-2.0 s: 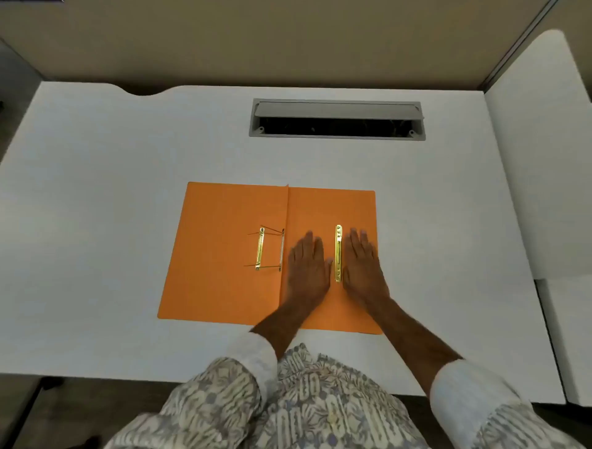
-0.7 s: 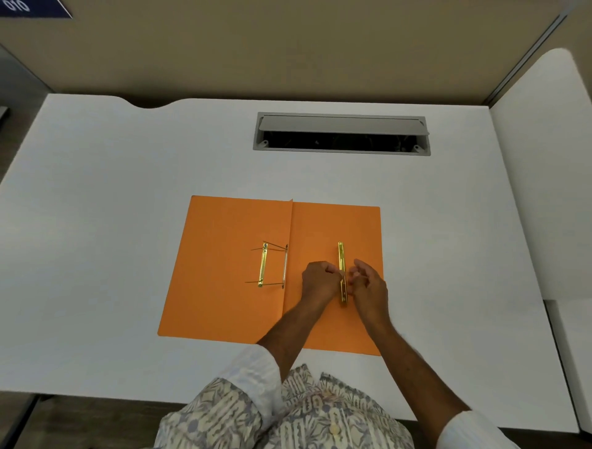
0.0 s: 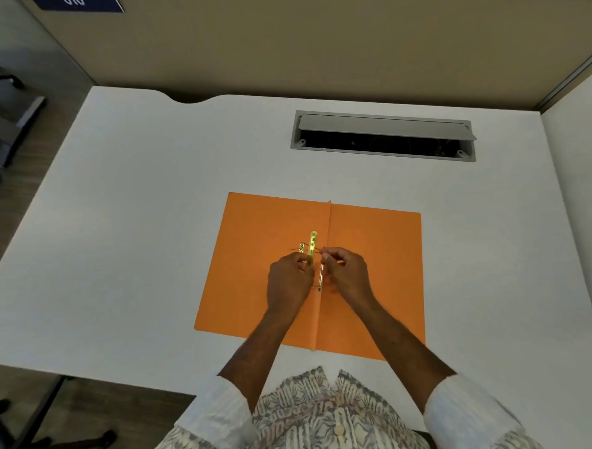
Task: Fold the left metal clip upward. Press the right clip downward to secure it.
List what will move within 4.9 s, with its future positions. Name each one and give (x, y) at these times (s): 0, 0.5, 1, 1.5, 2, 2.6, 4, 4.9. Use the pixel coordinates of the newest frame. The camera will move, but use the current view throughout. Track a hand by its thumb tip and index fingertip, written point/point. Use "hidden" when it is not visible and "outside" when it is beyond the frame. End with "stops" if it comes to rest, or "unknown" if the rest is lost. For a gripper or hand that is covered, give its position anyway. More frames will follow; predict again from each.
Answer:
gold metal fastener bar: (309, 259) (298, 259) (300, 260) (302, 260) (300, 260) (304, 260) (316, 267) (325, 270)
left hand: (314, 264)/(309, 258) (301, 264)/(300, 258) (303, 265)/(301, 257) (303, 265)/(302, 259) (301, 263)/(300, 257) (306, 264)/(303, 258) (318, 271)/(316, 266) (320, 258)/(322, 256)
right hand: (326, 255)/(322, 252) (304, 246)/(304, 242) (309, 249)/(307, 244) (303, 297)/(305, 287) (310, 280)/(304, 279) (310, 282)/(306, 280) (324, 289)/(331, 263) (326, 288)/(325, 260)

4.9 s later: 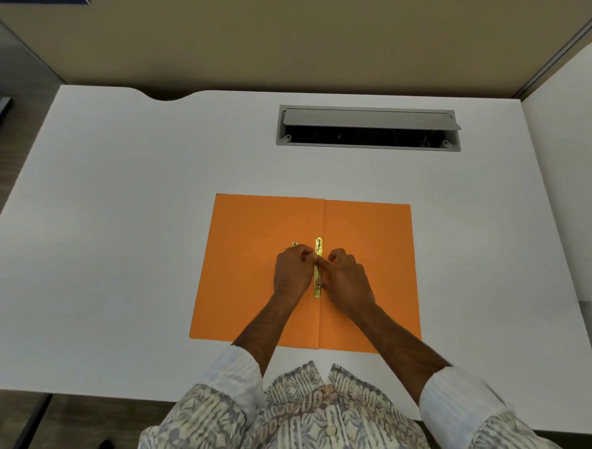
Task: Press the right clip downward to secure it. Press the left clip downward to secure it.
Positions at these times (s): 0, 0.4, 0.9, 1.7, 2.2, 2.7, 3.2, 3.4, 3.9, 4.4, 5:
left hand: (313, 256)/(314, 254) (317, 247)/(317, 245) (317, 242)/(316, 241) (322, 241)/(321, 238) (315, 239)/(319, 239) (316, 285)/(314, 290) (315, 302)/(316, 302) (316, 302)/(316, 302) (321, 305)/(325, 305) (315, 305)/(314, 310) (229, 318)/(218, 319)
right hand: (320, 285)/(318, 258) (320, 285)/(322, 258) (319, 283)/(321, 247) (318, 284)/(323, 247) (319, 284)/(322, 248) (313, 282)/(321, 247) (311, 286)/(320, 249) (311, 286)/(320, 249) (311, 285)/(321, 249) (314, 287)/(321, 250) (327, 309)/(321, 277)

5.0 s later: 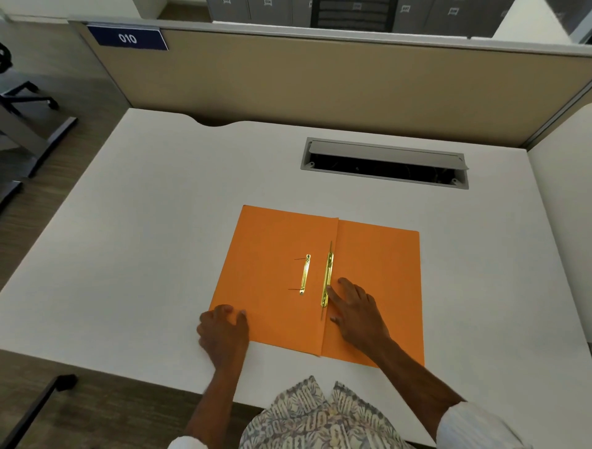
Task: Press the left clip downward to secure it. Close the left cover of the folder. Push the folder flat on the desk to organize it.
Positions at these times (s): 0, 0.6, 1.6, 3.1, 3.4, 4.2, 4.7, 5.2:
orange paper folder: (324, 283) (319, 284) (345, 291) (371, 295) (367, 293) (358, 288) (284, 253) (253, 221)
left hand: (242, 315)/(231, 314) (200, 292)/(203, 300) (271, 290)/(269, 295) (450, 337)/(429, 310) (439, 341)/(425, 316) (336, 310)/(328, 286) (252, 262)/(251, 249) (223, 227)/(222, 216)
right hand: (333, 319)/(331, 287) (329, 328)/(328, 295) (336, 333)/(324, 308) (438, 369)/(446, 331) (446, 362)/(439, 332) (362, 305)/(372, 293) (292, 271)/(292, 249) (262, 240)/(267, 217)

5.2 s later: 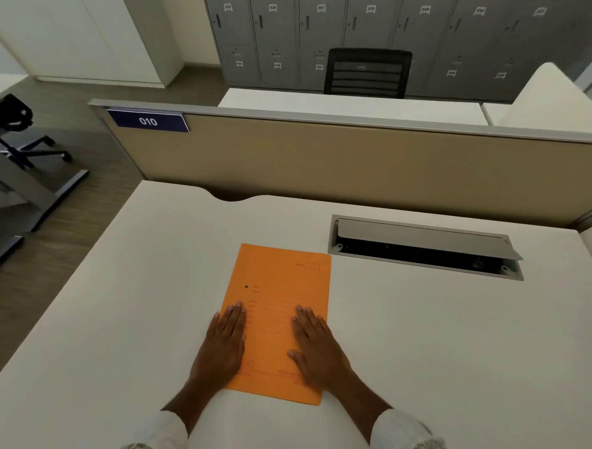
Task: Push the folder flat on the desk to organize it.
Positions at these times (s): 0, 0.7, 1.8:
orange paper folder: (277, 318) (279, 267) (281, 239)
left hand: (243, 334)/(241, 314) (251, 275)/(248, 262) (275, 283)/(269, 268)
right hand: (290, 351)/(294, 317) (290, 293)/(295, 265) (309, 292)/(316, 267)

